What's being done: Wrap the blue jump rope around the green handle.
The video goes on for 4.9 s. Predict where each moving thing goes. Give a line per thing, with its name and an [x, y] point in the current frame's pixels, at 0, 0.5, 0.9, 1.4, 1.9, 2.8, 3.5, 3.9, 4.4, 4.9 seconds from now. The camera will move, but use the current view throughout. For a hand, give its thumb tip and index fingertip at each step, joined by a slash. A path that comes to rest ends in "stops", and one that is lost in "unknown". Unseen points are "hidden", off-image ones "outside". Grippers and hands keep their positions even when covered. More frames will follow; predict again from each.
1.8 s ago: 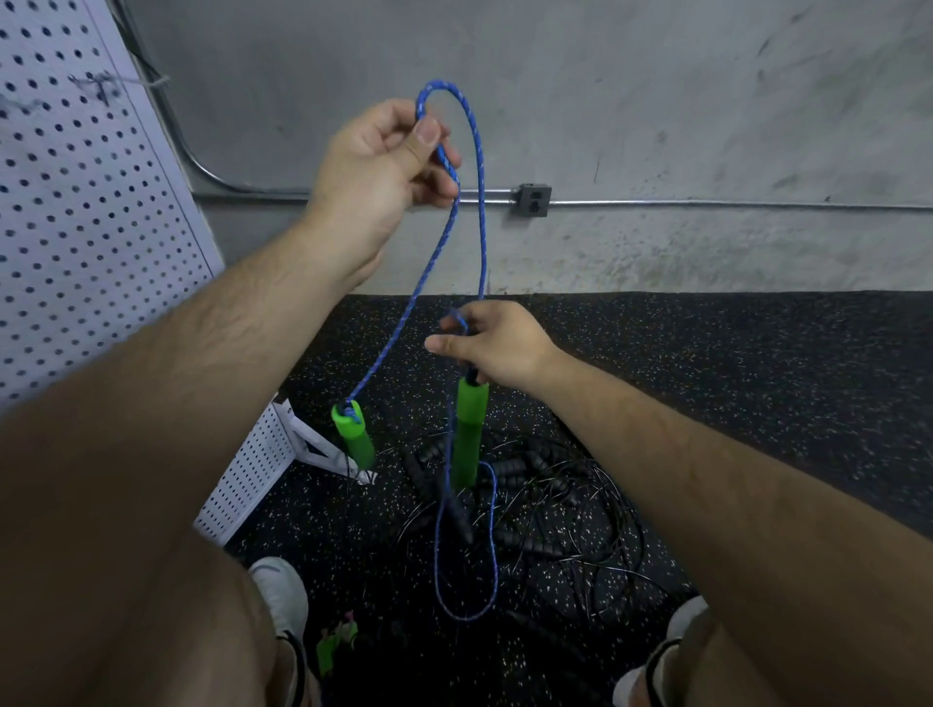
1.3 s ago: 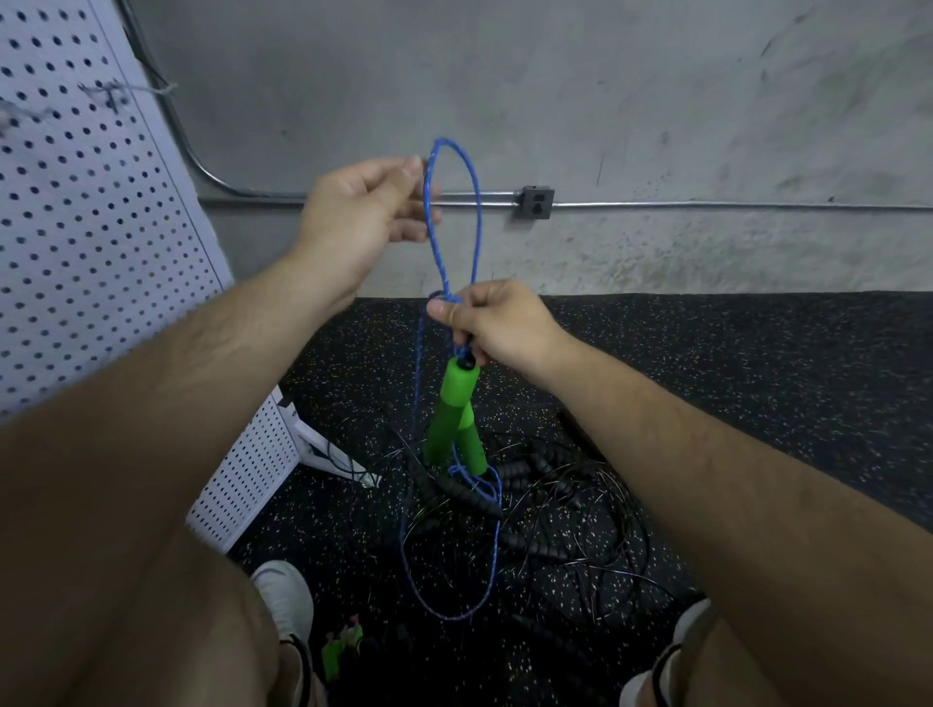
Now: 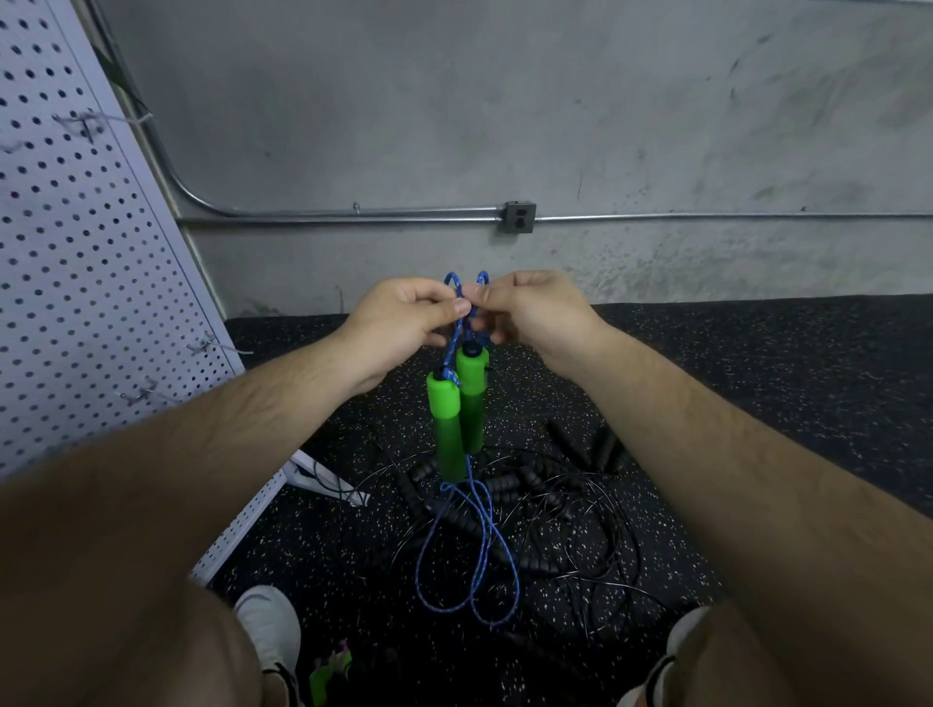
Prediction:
blue jump rope with green handles: [458, 411] [429, 386] [437, 347] [435, 350] [448, 337] [459, 275] [431, 316] [462, 334] [455, 330] [447, 330]
left hand: [465, 305]/[468, 310] [441, 283]/[445, 290] [396, 246]/[405, 256] [417, 379]/[430, 307] [423, 367]/[423, 309] [455, 300]/[460, 214] [418, 341]/[454, 290] [444, 358]/[480, 315] [441, 365]/[474, 303] [434, 360]/[427, 298]
right hand: [464, 292]/[476, 304] [425, 328]/[464, 299] [417, 387]/[449, 349] [448, 371]/[452, 319] [473, 360]/[480, 304] [364, 360]/[375, 351] [486, 320]/[482, 332] [490, 329]/[490, 345] [490, 326]/[510, 338] [499, 308]/[488, 306]

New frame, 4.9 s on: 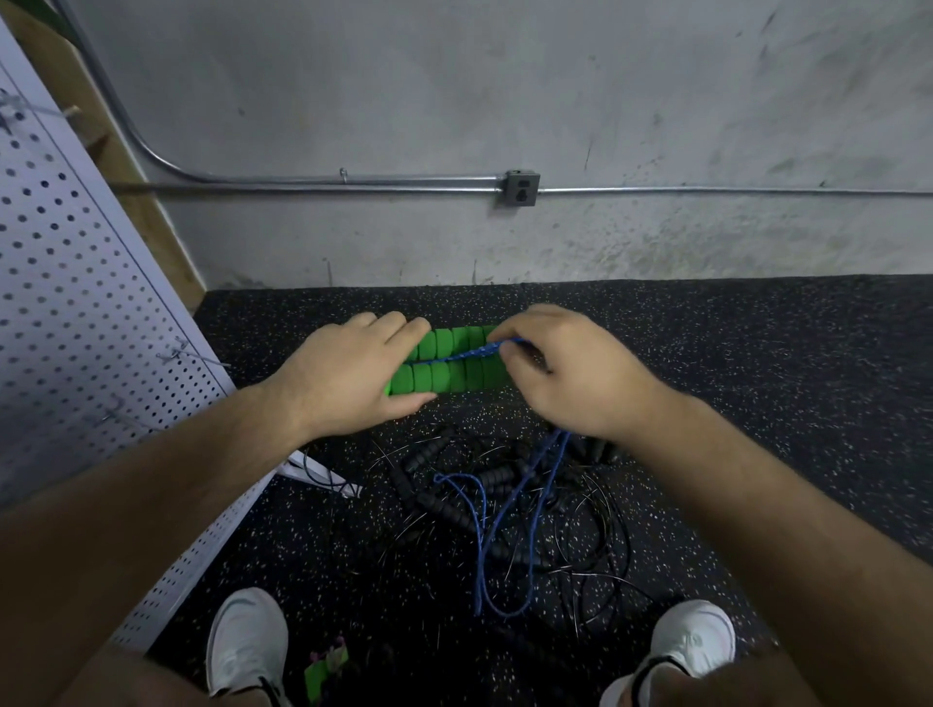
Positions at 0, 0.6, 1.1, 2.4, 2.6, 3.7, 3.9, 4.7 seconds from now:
blue jump rope with green handles: [445, 361] [470, 359] [424, 359] [447, 432] [478, 478] [473, 446] [506, 464] [436, 392]
left hand: [430, 392]/[422, 317] [455, 397]/[448, 315] [403, 391]/[405, 320] [417, 454]/[431, 381] [449, 498]/[471, 422] [447, 474]/[459, 398] [476, 491]/[489, 402] [393, 425]/[410, 357]
right hand: [505, 345]/[492, 338] [499, 372]/[481, 375] [473, 383]/[496, 411] [484, 429]/[500, 441] [513, 412]/[510, 415] [498, 401]/[497, 407] [521, 378]/[513, 382] [450, 406]/[454, 440]

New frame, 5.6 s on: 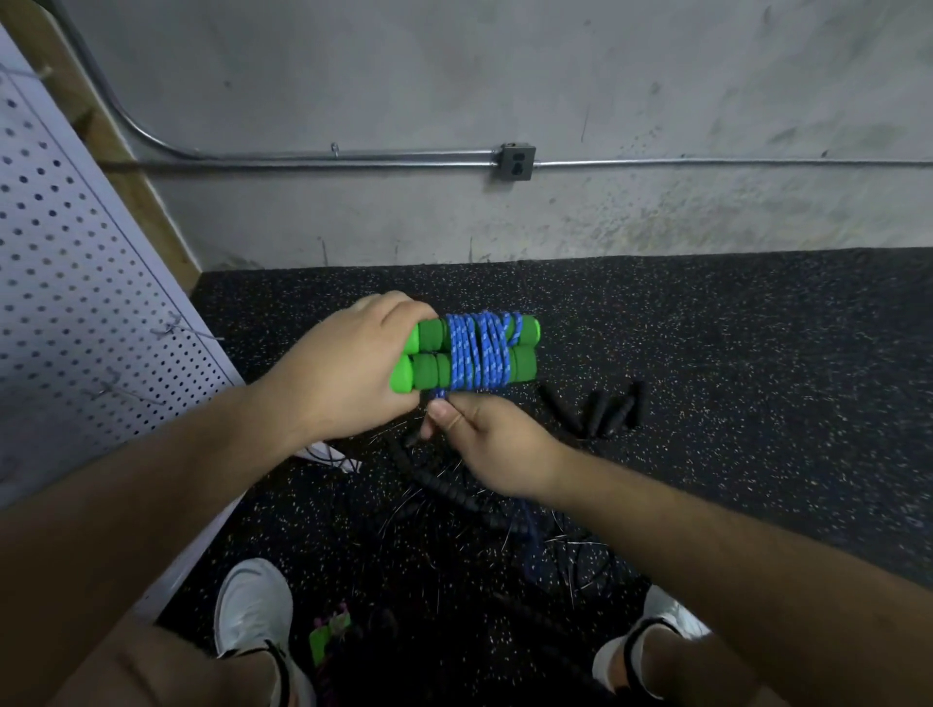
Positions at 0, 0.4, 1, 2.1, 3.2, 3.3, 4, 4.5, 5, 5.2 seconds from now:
blue jump rope with green handles: [464, 353] [430, 361] [508, 390] [411, 280] [429, 279] [429, 279] [435, 286] [436, 287] [440, 277] [442, 287]
left hand: [415, 387]/[431, 323] [390, 392]/[404, 337] [453, 423]/[477, 345] [401, 296]/[432, 274] [401, 349]/[422, 300] [407, 351]/[427, 300] [418, 361]/[428, 309] [441, 348]/[448, 300] [450, 333]/[463, 289] [441, 346]/[464, 296]
right hand: [435, 408]/[434, 439] [404, 403]/[433, 422] [505, 332]/[510, 341] [455, 295]/[457, 269] [462, 304]/[454, 321] [466, 302]/[459, 320] [474, 310]/[471, 325] [480, 328]/[482, 337] [476, 317]/[461, 306] [463, 322]/[452, 313]

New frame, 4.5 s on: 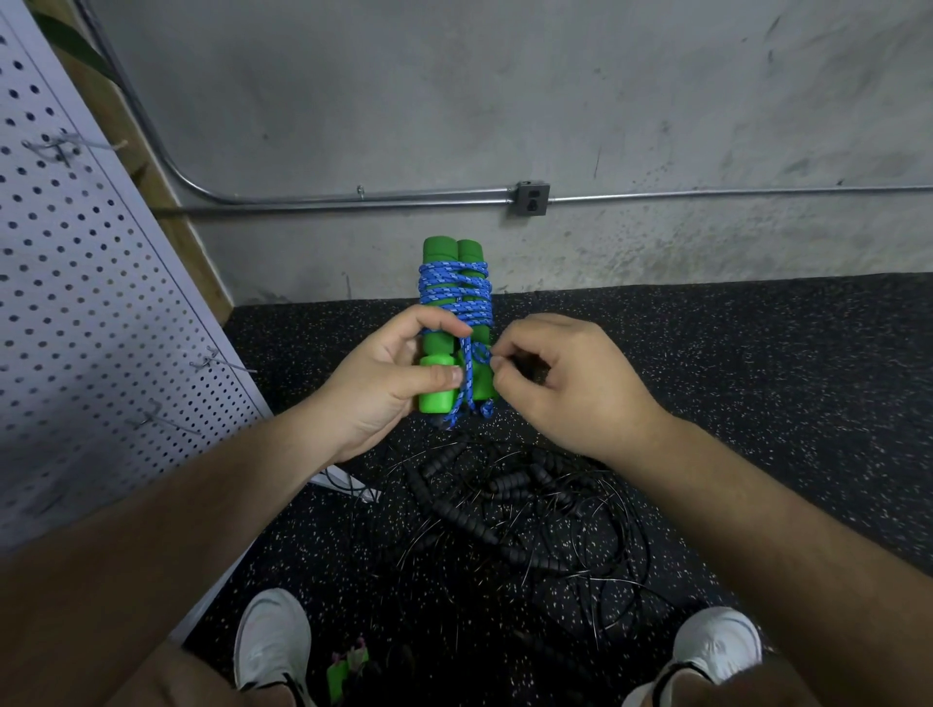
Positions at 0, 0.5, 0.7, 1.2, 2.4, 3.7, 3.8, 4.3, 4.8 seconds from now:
blue jump rope with green handles: [456, 324] [460, 315] [462, 323] [460, 336] [487, 312] [419, 394] [405, 415] [369, 600] [360, 703]
left hand: [461, 381]/[467, 336] [469, 367]/[481, 326] [461, 379]/[482, 332] [451, 390]/[482, 341] [438, 340]/[447, 348] [361, 369]/[373, 373] [353, 385]/[365, 392] [376, 546]/[378, 556] [365, 662]/[358, 642]
right hand: [498, 362]/[500, 370] [494, 351]/[480, 341] [482, 356]/[471, 348] [441, 392]/[444, 389] [433, 391]/[448, 312] [391, 437]/[395, 373] [385, 465]/[387, 397] [361, 618]/[394, 574] [338, 705]/[357, 688]

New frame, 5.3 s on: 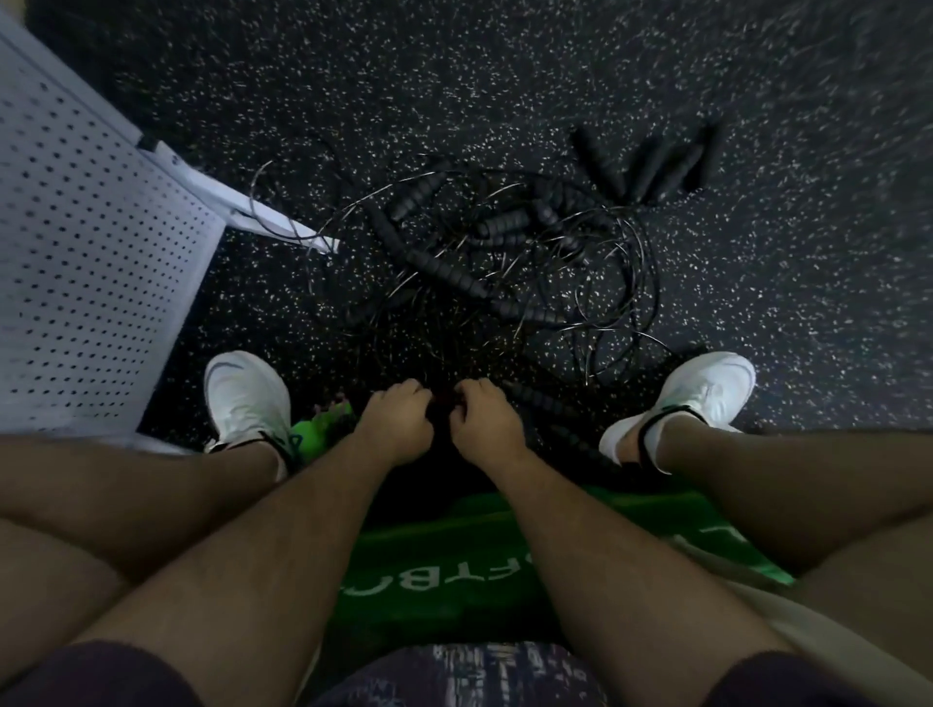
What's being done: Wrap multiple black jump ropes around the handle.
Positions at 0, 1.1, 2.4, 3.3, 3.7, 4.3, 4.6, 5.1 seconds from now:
black jump rope with foam handles: hidden [495, 330] outside outside [386, 70] [369, 68] outside outside
left hand: [426, 416]/[427, 402] [483, 289]/[502, 307] outside outside outside outside outside outside
right hand: [457, 408]/[458, 390] [487, 363]/[498, 338] [485, 33]/outside [514, 51]/[493, 70] outside unknown

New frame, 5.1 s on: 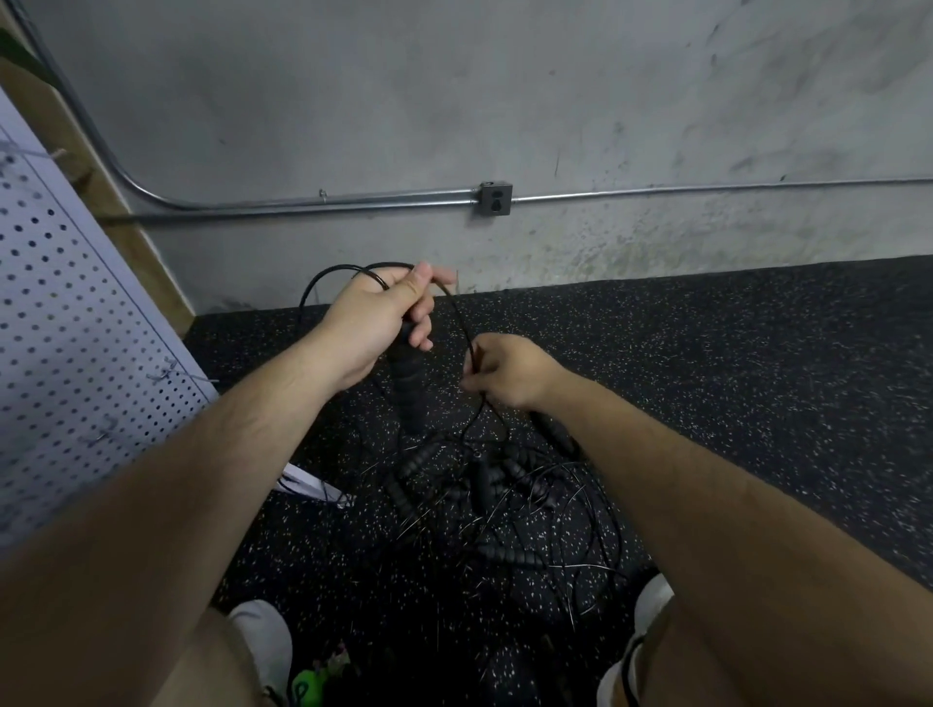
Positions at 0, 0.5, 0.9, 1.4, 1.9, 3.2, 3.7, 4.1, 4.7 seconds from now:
black jump rope with foam handles: [414, 379] [412, 396] [420, 393] [420, 384] [413, 373] [420, 371] [420, 383] [435, 389] [447, 391]
left hand: [429, 273]/[452, 285] [439, 331]/[450, 329] [464, 342]/[462, 332] [458, 317]/[448, 311] [438, 305]/[431, 301] [418, 284]/[421, 276] [420, 308]/[399, 307] [464, 336]/[433, 304] [448, 349]/[429, 320]
right hand: [461, 381]/[469, 374] [448, 320]/[454, 331] [457, 305]/[458, 317] [486, 370]/[463, 360] [460, 346]/[457, 348] [480, 373]/[468, 365] [474, 357]/[471, 341] [464, 348]/[472, 327] [468, 345]/[486, 309]

